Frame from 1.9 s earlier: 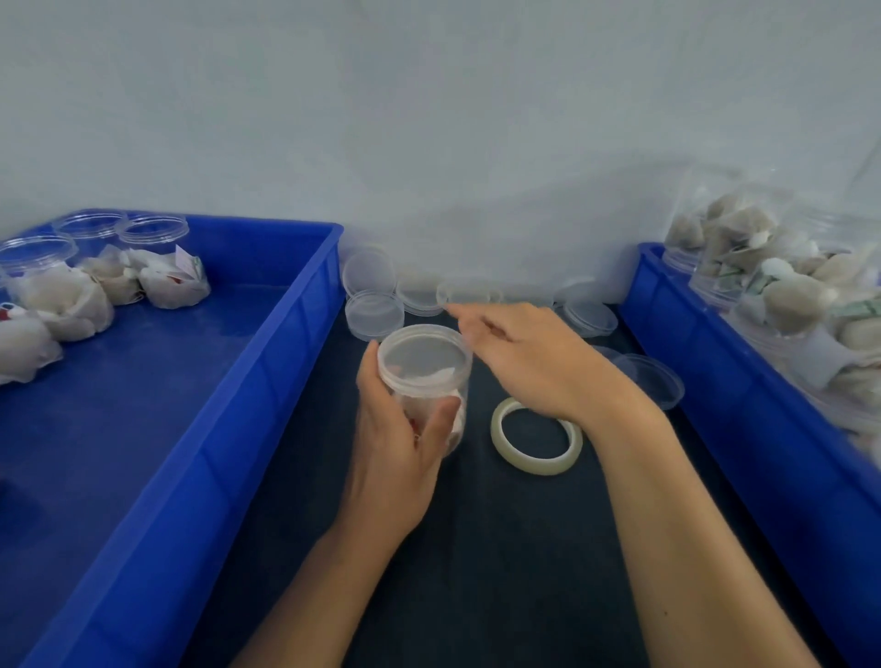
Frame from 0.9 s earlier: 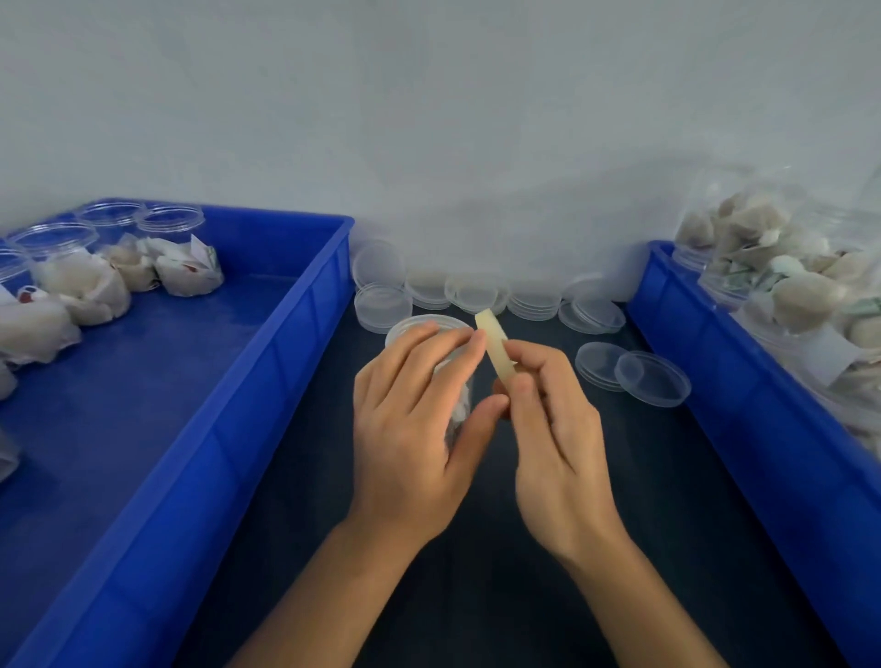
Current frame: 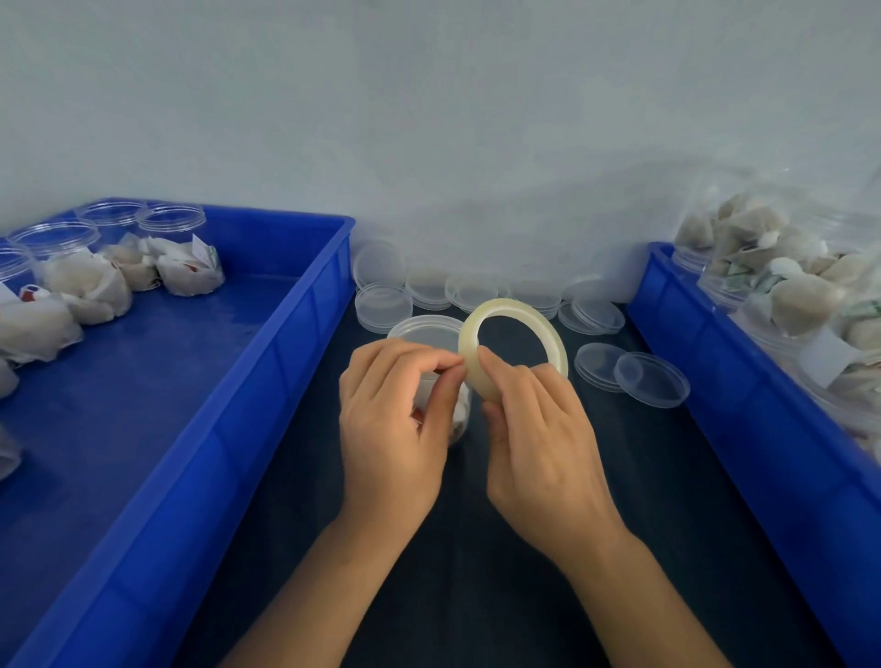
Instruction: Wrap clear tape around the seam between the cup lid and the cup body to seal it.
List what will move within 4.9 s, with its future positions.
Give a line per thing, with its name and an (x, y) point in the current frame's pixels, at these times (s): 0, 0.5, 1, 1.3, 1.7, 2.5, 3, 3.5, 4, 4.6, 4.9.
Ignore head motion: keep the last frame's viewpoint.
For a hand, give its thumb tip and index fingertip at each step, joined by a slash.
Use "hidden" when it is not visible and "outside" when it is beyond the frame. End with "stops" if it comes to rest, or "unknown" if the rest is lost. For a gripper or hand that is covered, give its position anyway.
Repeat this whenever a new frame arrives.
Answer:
clear plastic cup with tea bags: (431, 384) (431, 384) (431, 384) (431, 384) (431, 384) (431, 384) (431, 384) (427, 389) (428, 396) (432, 419) (437, 425)
roll of clear tape: (513, 351) (509, 354) (513, 355) (515, 357) (551, 383) (529, 366) (523, 374) (517, 376) (519, 373) (522, 370) (529, 380)
left hand: (456, 368)/(452, 365) (452, 374)/(449, 381) (477, 381)/(457, 366) (464, 378)/(454, 379) (474, 389)/(470, 397) (431, 386)/(426, 389) (429, 386)/(420, 393) (428, 378)/(396, 377) (427, 369)/(397, 334) (431, 361)/(401, 351) (424, 362)/(407, 362)
right hand: (500, 404)/(486, 354) (503, 402)/(485, 357) (507, 400)/(486, 353) (505, 403)/(490, 357) (509, 387)/(518, 328) (492, 372)/(472, 338) (484, 375)/(474, 339) (474, 372)/(472, 340) (482, 374)/(469, 341) (498, 361)/(492, 329) (494, 367)/(474, 334)

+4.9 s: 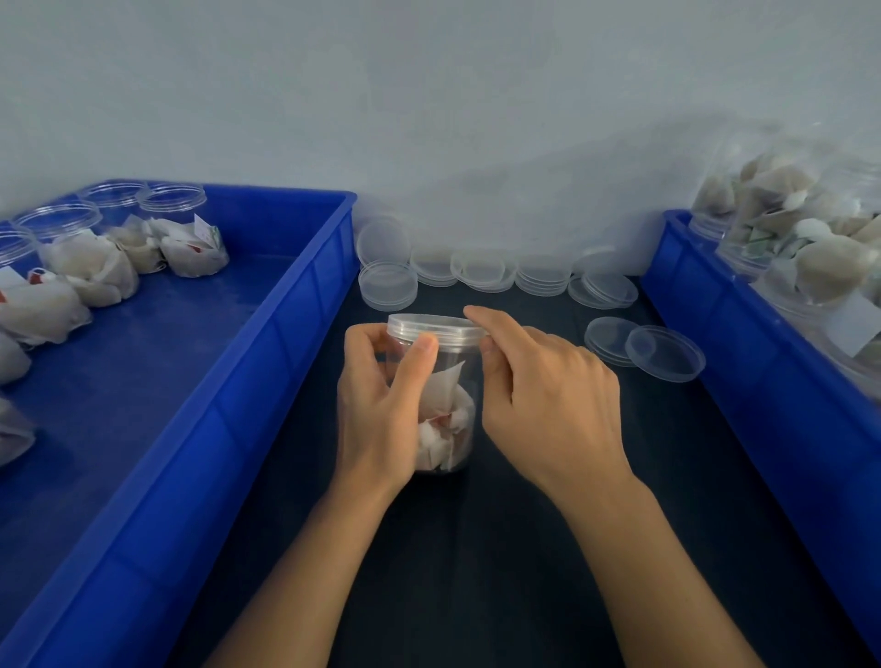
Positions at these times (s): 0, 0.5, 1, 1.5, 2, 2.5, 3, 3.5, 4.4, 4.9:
clear plastic cup with tea bags: (435, 398) (456, 402) (450, 404) (450, 406) (452, 398) (453, 381) (456, 381) (456, 386) (449, 407) (454, 406)
round translucent cup lid: (436, 329) (455, 331) (451, 334) (458, 337) (464, 333) (468, 325) (475, 328) (476, 332) (458, 337) (463, 338)
roll of clear tape: (532, 352) (544, 370) (540, 361) (544, 370) (548, 379) (549, 381) (550, 383) (552, 385) (549, 379) (548, 375)
left hand: (424, 335)/(408, 337) (428, 329)/(426, 314) (430, 328)/(430, 328) (434, 331)/(439, 328) (440, 338)/(412, 314) (489, 381)/(425, 306) (487, 385)/(431, 303) (481, 370)/(444, 314) (442, 336)/(434, 343) (444, 340)/(435, 326)
right hand: (497, 340)/(477, 307) (502, 340)/(483, 320) (514, 351)/(495, 304) (508, 356)/(488, 316) (504, 358)/(488, 327) (521, 355)/(498, 320) (519, 351)/(502, 327) (510, 357)/(489, 330) stops

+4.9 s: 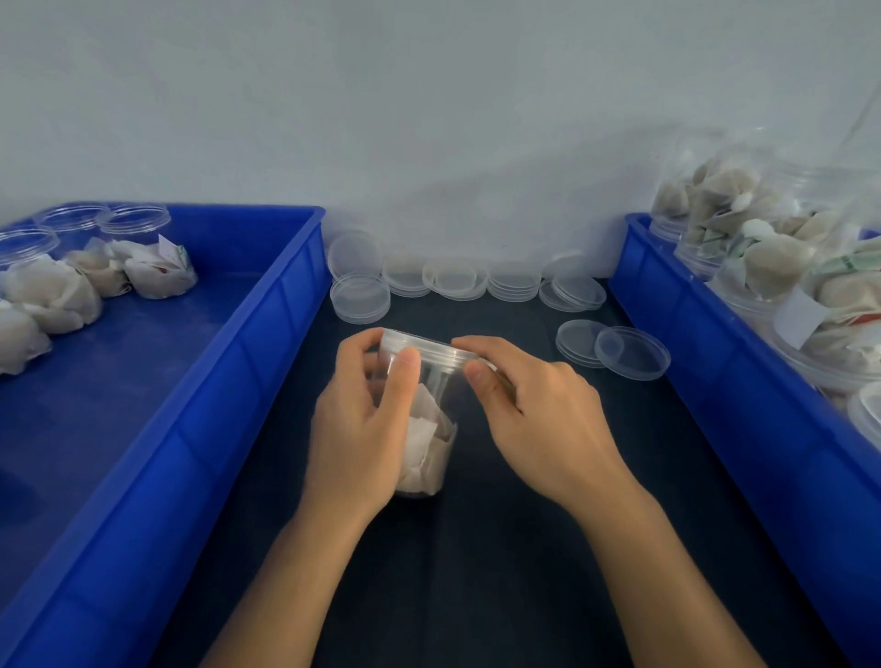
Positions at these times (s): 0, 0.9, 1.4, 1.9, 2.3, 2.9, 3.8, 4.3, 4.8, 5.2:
round translucent cup lid: (427, 350) (421, 355) (425, 355) (411, 354) (419, 359) (422, 357) (409, 354) (414, 354) stops
roll of clear tape: (513, 381) (512, 384) (511, 385) (502, 376) (515, 384) (512, 390) (499, 386) (497, 390) (503, 390) (508, 390)
left hand: (407, 353)/(401, 339) (413, 357)/(393, 339) (414, 362)/(398, 337) (408, 352)/(390, 327) (402, 354)/(407, 343) (403, 352)/(384, 344) (401, 350)/(386, 338) (424, 359)/(399, 347) (416, 358)/(404, 343) (412, 358)/(420, 357)
right hand: (473, 361)/(454, 339) (478, 364)/(454, 333) (472, 359)/(457, 345) (478, 362)/(457, 335) (477, 357)/(459, 336) (469, 359)/(459, 360) (460, 365)/(445, 331) (461, 362)/(450, 346) (466, 362)/(457, 332) (467, 366)/(454, 347)

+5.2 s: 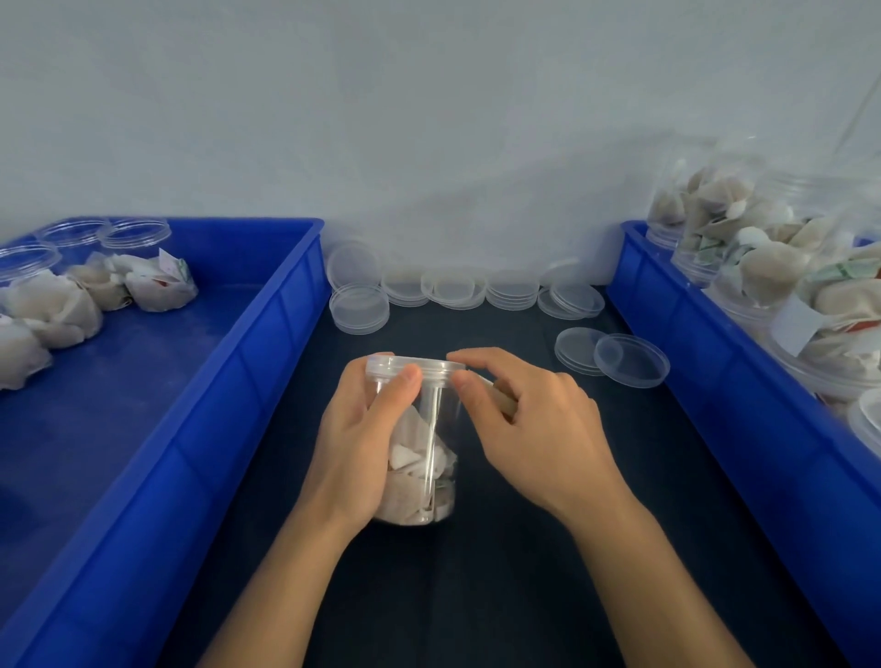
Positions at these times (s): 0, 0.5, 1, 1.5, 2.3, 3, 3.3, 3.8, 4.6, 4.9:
left hand: (409, 370)/(418, 369) (410, 368)/(403, 344) (414, 363)/(406, 354) (401, 368)/(403, 352) (414, 366)/(404, 360) (412, 364)/(389, 354) (439, 379)/(392, 347) (422, 377)/(395, 367) (426, 376)/(374, 317) (406, 371)/(385, 328)
right hand: (464, 377)/(452, 359) (456, 374)/(449, 352) (479, 373)/(466, 338) (470, 380)/(457, 354) (482, 375)/(459, 341) (472, 378)/(453, 354) (485, 382)/(449, 350) (475, 377)/(456, 343) (466, 391)/(444, 356) (463, 383)/(454, 349)

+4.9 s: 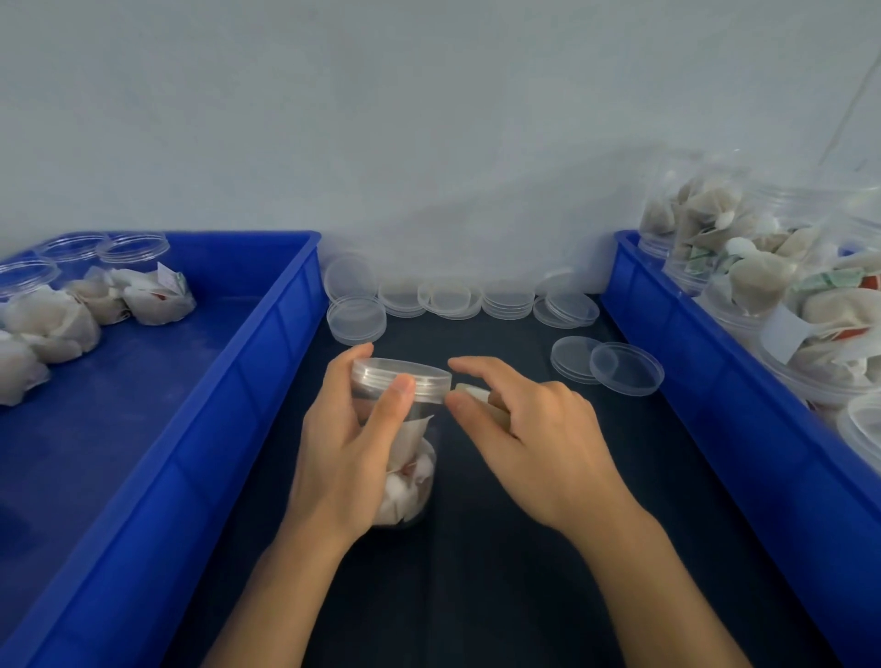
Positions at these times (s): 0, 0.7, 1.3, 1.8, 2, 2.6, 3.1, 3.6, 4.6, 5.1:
clear plastic cup with tea bags: (399, 449) (418, 465) (412, 447) (409, 449) (400, 444) (392, 433) (396, 435) (398, 440) (433, 488) (432, 493)
round translucent cup lid: (402, 377) (428, 388) (420, 379) (415, 379) (411, 378) (400, 376) (405, 376) (404, 379) (442, 400) (445, 408)
roll of clear tape: (496, 405) (511, 421) (501, 429) (496, 419) (498, 418) (494, 417) (512, 420) (506, 417) stops
left hand: (402, 383)/(381, 341) (400, 388)/(415, 360) (423, 393)/(379, 326) (444, 401)/(372, 322) (449, 400)/(377, 332) (454, 392)/(355, 336) (460, 400)/(364, 341) (453, 394)/(379, 354) (431, 385)/(470, 431) (448, 420)/(461, 417)
right hand: (458, 394)/(450, 361) (465, 394)/(453, 375) (475, 394)/(490, 425) (477, 412)/(484, 455) (472, 401)/(485, 448) (472, 398)/(489, 440) (466, 396)/(518, 442) (462, 396)/(507, 441) (484, 418)/(504, 447) (473, 444)/(486, 466)

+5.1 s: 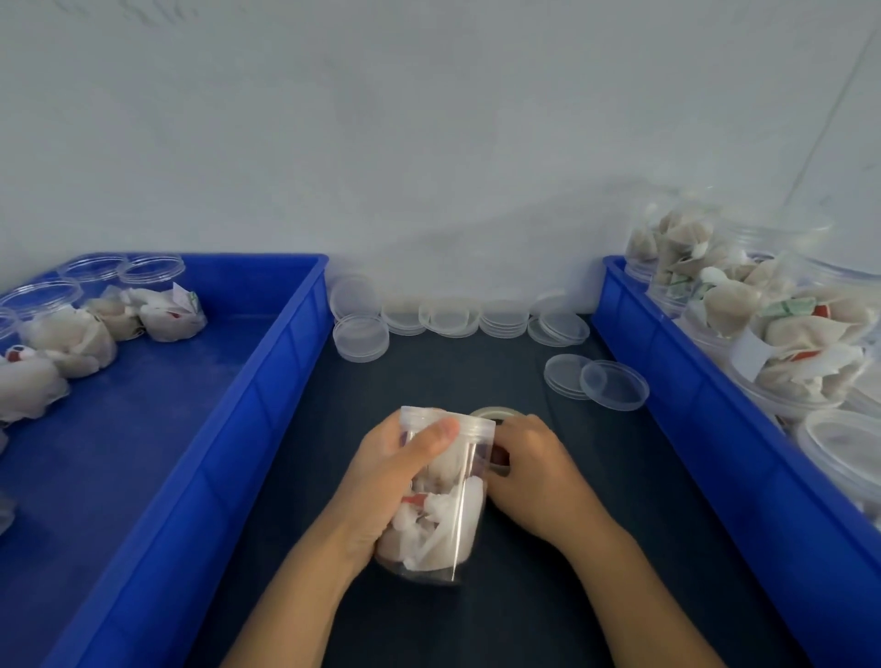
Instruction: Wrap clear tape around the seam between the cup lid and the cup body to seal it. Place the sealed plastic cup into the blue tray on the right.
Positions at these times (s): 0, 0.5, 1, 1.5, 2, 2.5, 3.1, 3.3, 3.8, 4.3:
clear plastic cup with tea bags: (436, 499) (455, 490) (455, 492) (474, 504) (784, 470) outside outside hidden hidden hidden
round translucent cup lid: (447, 421) (454, 413) (456, 416) (475, 422) (789, 351) outside outside hidden hidden hidden
left hand: (451, 432)/(462, 429) (432, 409)/(457, 421) (441, 424)/(460, 420) (461, 433)/(478, 412) (759, 381)/(770, 337) outside outside (875, 420)/outside (347, 476)/(354, 464) (253, 423)/(278, 369)
right hand: (472, 455)/(484, 476) (465, 417)/(452, 393) (474, 422)/(458, 394) (514, 432)/(479, 406) (783, 344)/(748, 306) outside outside outside (361, 510)/(356, 482) (250, 425)/(247, 436)

